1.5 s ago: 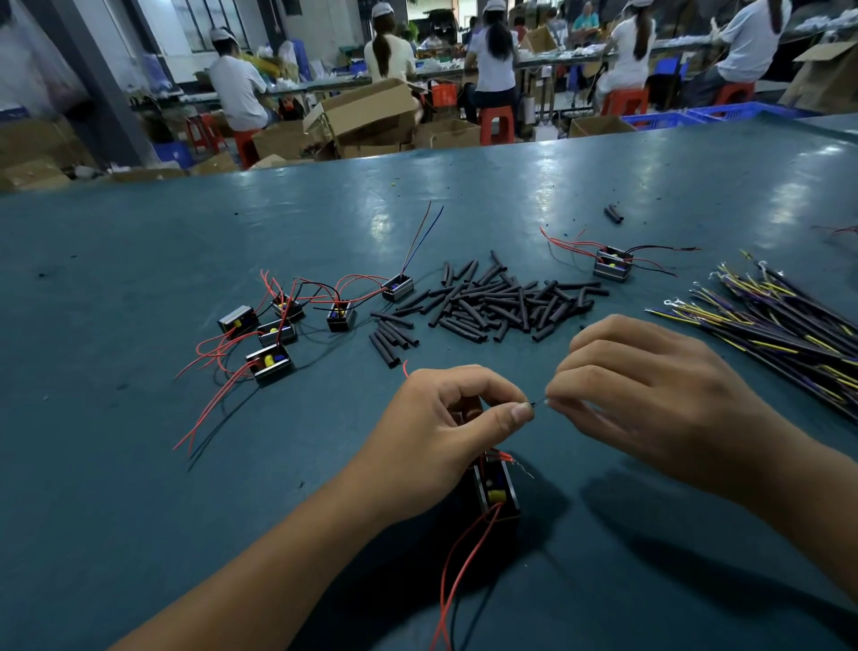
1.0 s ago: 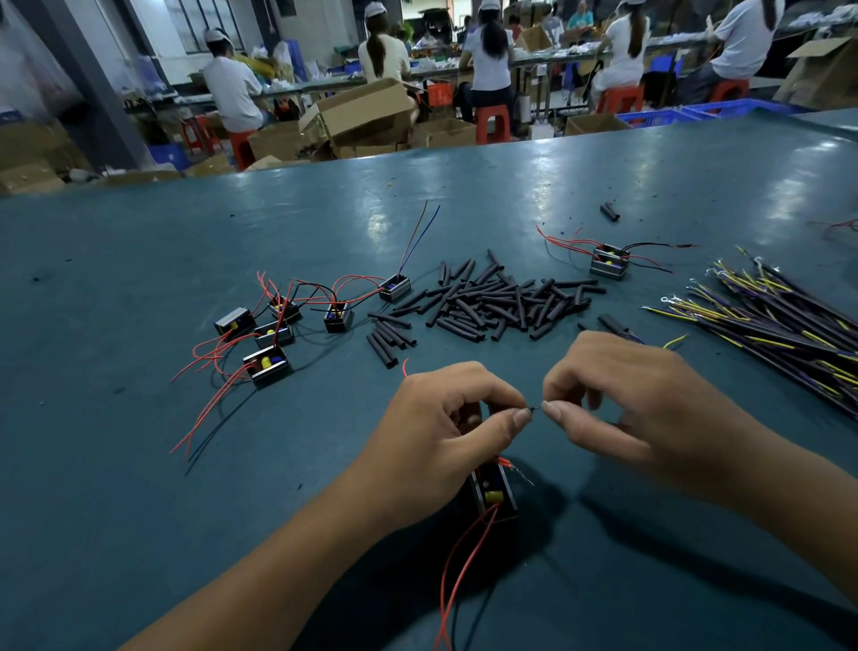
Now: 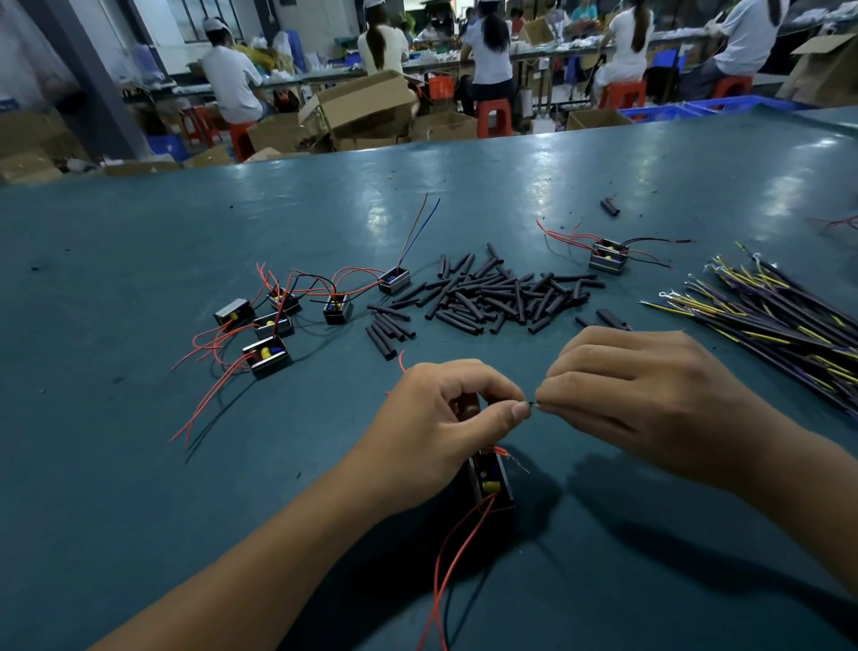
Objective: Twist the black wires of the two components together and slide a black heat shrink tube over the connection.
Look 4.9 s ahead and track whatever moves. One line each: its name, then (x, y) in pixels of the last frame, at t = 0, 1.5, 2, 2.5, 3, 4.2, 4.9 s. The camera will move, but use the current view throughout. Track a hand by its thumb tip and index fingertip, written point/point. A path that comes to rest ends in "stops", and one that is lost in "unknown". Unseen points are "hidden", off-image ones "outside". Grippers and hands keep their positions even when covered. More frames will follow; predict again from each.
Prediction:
black component with red and black wires: (489, 479) (487, 482) (530, 418) (524, 417) stops
black component with red and black wires: (464, 407) (446, 412) (453, 438) (450, 407) hidden hidden hidden
black heat shrink tube: hidden (619, 336) (619, 336) (619, 336) hidden (552, 310) (565, 324)
left hand: (525, 406)/(524, 416) (476, 425)/(474, 394) (472, 427)/(466, 399) (500, 404)/(494, 378) (514, 379)/(511, 389) (505, 379)/(512, 389) (510, 386)/(517, 394)
right hand: (547, 385)/(551, 393) (456, 528)/(526, 466) (572, 380)/(543, 369) (510, 405)/(513, 399) (532, 374)/(536, 379) (557, 328)/(530, 323) (550, 333)/(552, 331)

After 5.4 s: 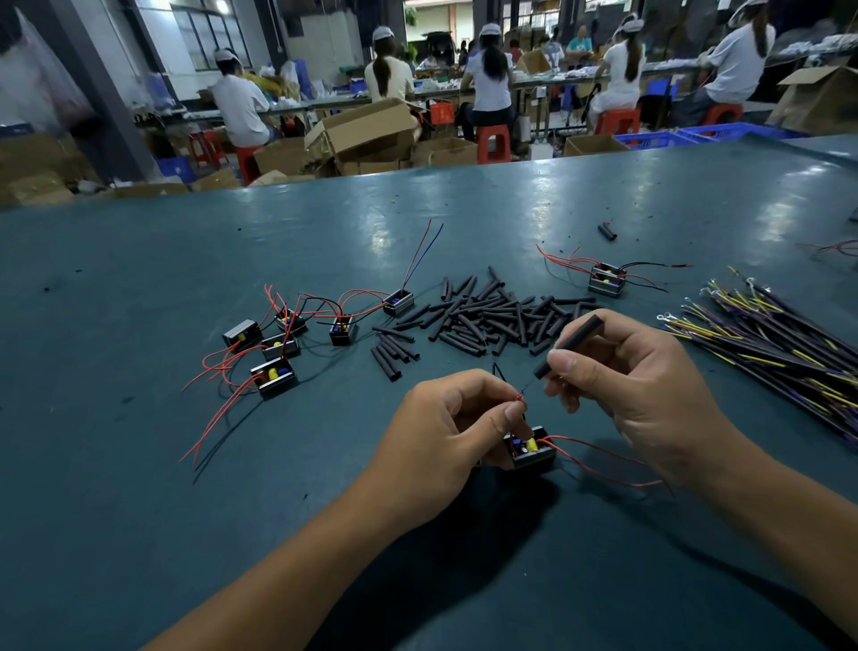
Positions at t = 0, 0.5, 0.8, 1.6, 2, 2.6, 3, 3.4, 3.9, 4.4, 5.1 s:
black component with red and black wires: (530, 450) (530, 450) (530, 450) (506, 449) (518, 449) (533, 459) stops
black component with red and black wires: hidden hidden (458, 452) (471, 450) (476, 455) (483, 450) (486, 458) stops
black heat shrink tube: (568, 348) (533, 380) (520, 400) (508, 418) (519, 410) (522, 404) (528, 435) stops
black heat shrink tube: hidden hidden hidden hidden hidden hidden hidden (391, 365) (505, 356) (507, 324) (583, 327)
left hand: (515, 407)/(522, 416) (520, 422)/(518, 399) (442, 394)/(456, 383) (488, 454)/(469, 431) (522, 429)/(507, 406) (518, 416)/(505, 416) (454, 362)/(446, 370) (398, 366)/(395, 349) (482, 361)/(484, 345) (477, 351)/(474, 343) (522, 401)/(532, 386)
right hand: (551, 358)/(557, 352) (520, 398)/(521, 393) (507, 411)/(513, 406) (495, 435)/(504, 437) (499, 434)/(526, 432) (539, 382)/(543, 391) (546, 379)/(545, 385) (559, 360)/(553, 367) (554, 360)/(538, 345) (561, 355)/(539, 294) (578, 330)/(582, 293)

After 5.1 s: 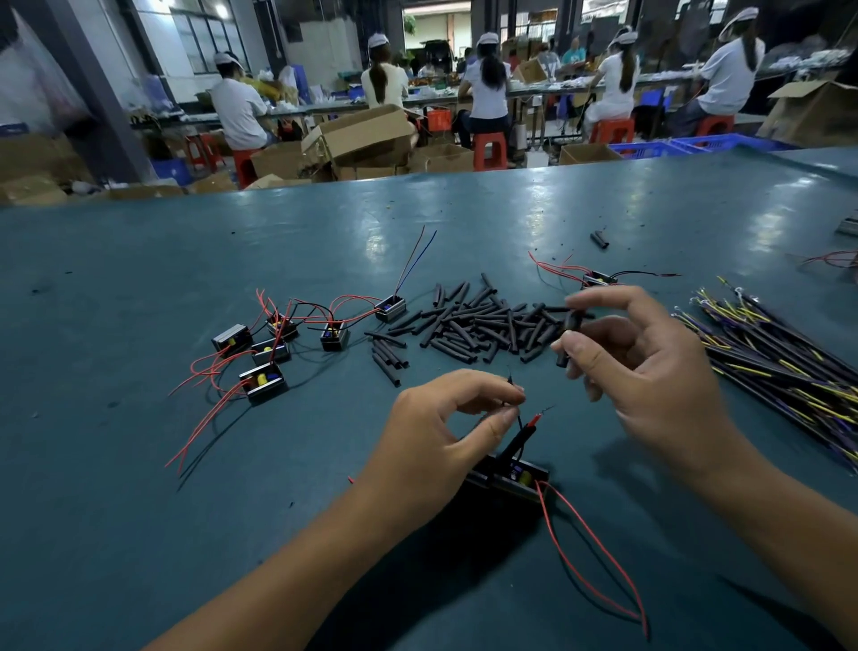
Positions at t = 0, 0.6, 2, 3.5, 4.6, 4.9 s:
black component with red and black wires: (481, 471) (481, 471) (481, 471) (481, 471) (481, 471) (462, 465)
black heat shrink tube: (570, 337) (557, 331) (539, 361) (506, 397) (499, 409) (492, 431)
left hand: (509, 411)/(519, 396) (501, 427)/(511, 409) (523, 410)/(497, 385) (500, 426)/(492, 430) (505, 443)/(484, 428) (471, 475)/(481, 425)
right hand: (565, 340)/(569, 303) (564, 336)/(543, 323) (540, 357)/(524, 343) (510, 398)/(505, 398) (498, 409)/(501, 413) (490, 433)/(499, 437)

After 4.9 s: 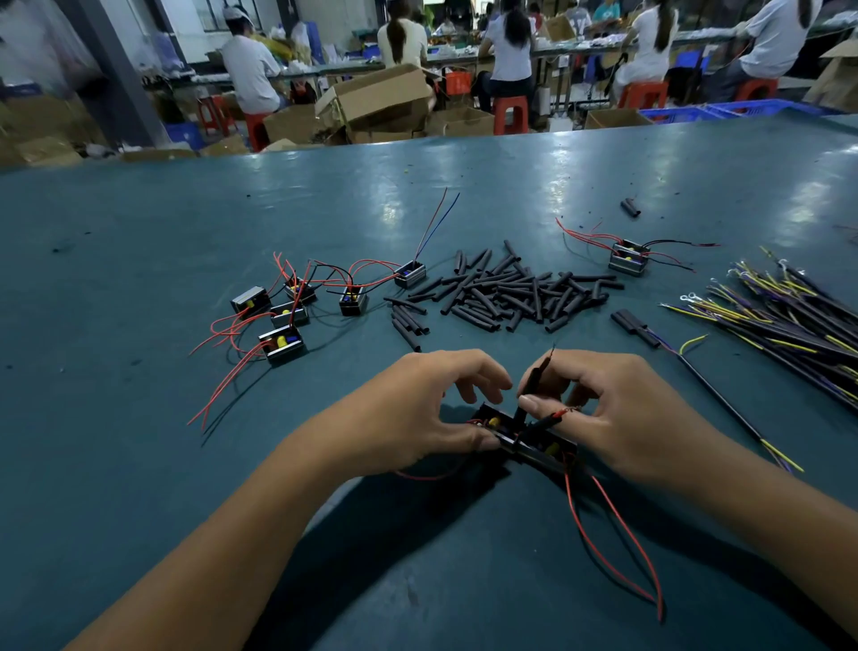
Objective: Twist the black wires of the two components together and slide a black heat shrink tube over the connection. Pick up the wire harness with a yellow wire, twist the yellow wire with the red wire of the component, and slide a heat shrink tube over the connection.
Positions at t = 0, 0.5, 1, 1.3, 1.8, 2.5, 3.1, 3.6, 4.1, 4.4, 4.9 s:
black component with red and black wires: (548, 451) (548, 446) (532, 420) (532, 420) (532, 420) (532, 420) (538, 418) (530, 383) stops
black component with red and black wires: (496, 427) (497, 435) (489, 423) (518, 420) stops
black heat shrink tube: (539, 428) (539, 428) (539, 428) (539, 428) (539, 428) (539, 428) (532, 386) (529, 339) (530, 342) stops
black heat shrink tube: (528, 393) (513, 381) (513, 381) (513, 381) (513, 381) (513, 381) (507, 373) (507, 328) (504, 336) (503, 342) (501, 350)
black-sleeved harness with yellow wire: hidden hidden hidden hidden hidden (718, 214) (635, 342) (624, 347) (620, 399) (622, 389) (607, 376)
left hand: (498, 440)/(509, 390) (514, 443)/(507, 409) (490, 392)/(480, 384) (463, 364)/(456, 375) (454, 359)/(448, 371) (485, 369)/(477, 350) (564, 443)/(551, 425) (551, 382)/(547, 387) (541, 337)/(540, 346) (525, 331)/(531, 344) (532, 362)/(522, 336)
right hand: (520, 398)/(529, 402) (530, 404)/(529, 399) (570, 371)/(576, 383) (685, 337)/(714, 345) (766, 318)/(790, 312) (713, 208)/(714, 206) (631, 285)/(619, 295) (625, 290)/(608, 298) (577, 375)/(571, 376) (579, 370)/(574, 369) (575, 379)/(568, 367)

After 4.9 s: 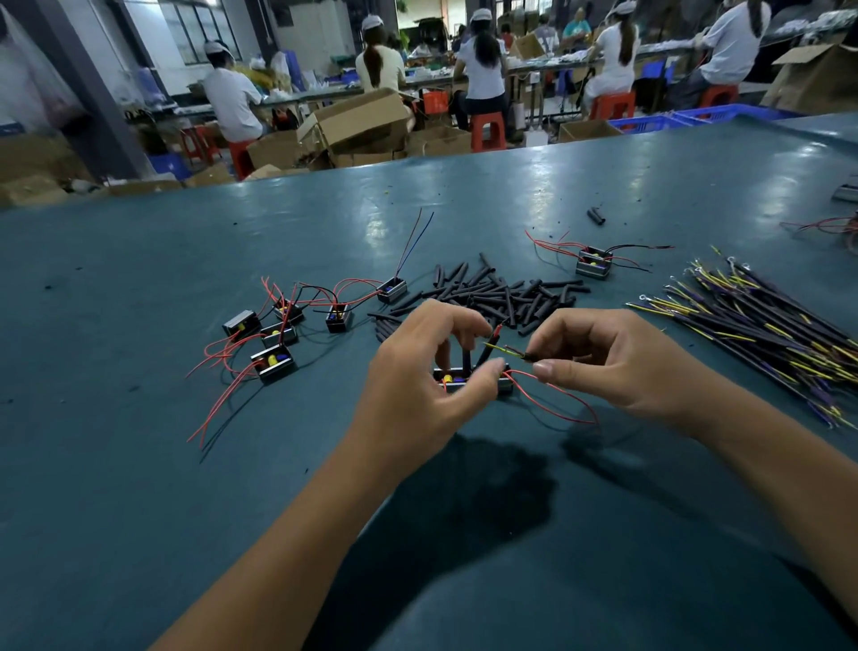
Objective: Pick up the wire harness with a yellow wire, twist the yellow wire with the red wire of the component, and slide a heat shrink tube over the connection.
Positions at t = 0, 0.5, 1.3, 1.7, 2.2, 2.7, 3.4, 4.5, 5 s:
black-sleeved harness with yellow wire: (563, 369) (560, 369) (573, 369) (531, 351) (493, 324) (499, 356) (548, 324) hidden hidden
black-sleeved harness with yellow wire: hidden hidden hidden hidden hidden hidden hidden (776, 253) (613, 296)
left hand: (496, 360)/(486, 339) (495, 356)/(491, 357) (489, 360)/(499, 383) (439, 330)/(455, 354) (428, 288)/(373, 224) (512, 343)/(494, 352) (514, 349)/(516, 312) (480, 345)/(480, 330) (517, 355)/(524, 351)
right hand: (535, 373)/(530, 364) (535, 369)/(527, 374) (544, 361)/(541, 375) (598, 349)/(572, 364) (569, 359)/(563, 347) (561, 365)/(557, 353) (578, 333)/(588, 346) (769, 235)/(758, 251) (608, 276)/(595, 288)

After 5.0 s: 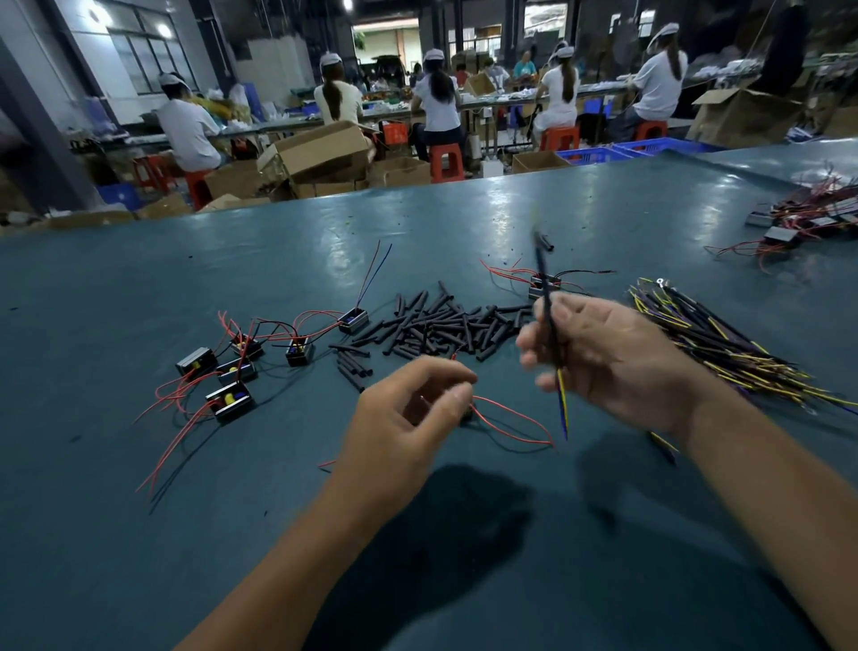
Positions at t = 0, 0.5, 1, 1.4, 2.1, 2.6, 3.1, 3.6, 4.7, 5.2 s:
black-sleeved harness with yellow wire: (551, 329) (480, 420) (494, 420) (512, 430) (513, 398) (505, 389) (501, 394) (486, 393) stops
left hand: (468, 388)/(475, 383) (434, 352)/(434, 351) (428, 359)/(430, 375) (417, 359)/(425, 390) (420, 359)/(442, 383) (429, 376)/(449, 391) (433, 376)/(432, 363) (454, 373)/(448, 386) (424, 382)/(433, 395) (422, 371)/(426, 389)
right hand: (546, 311)/(536, 322) (472, 407)/(468, 424) (471, 401)/(467, 422) (482, 402)/(478, 432) (489, 392)/(490, 401) (485, 391)/(485, 387) (480, 395)/(488, 394) (469, 395)/(477, 395) (457, 403)/(465, 403) (458, 394)/(467, 399)

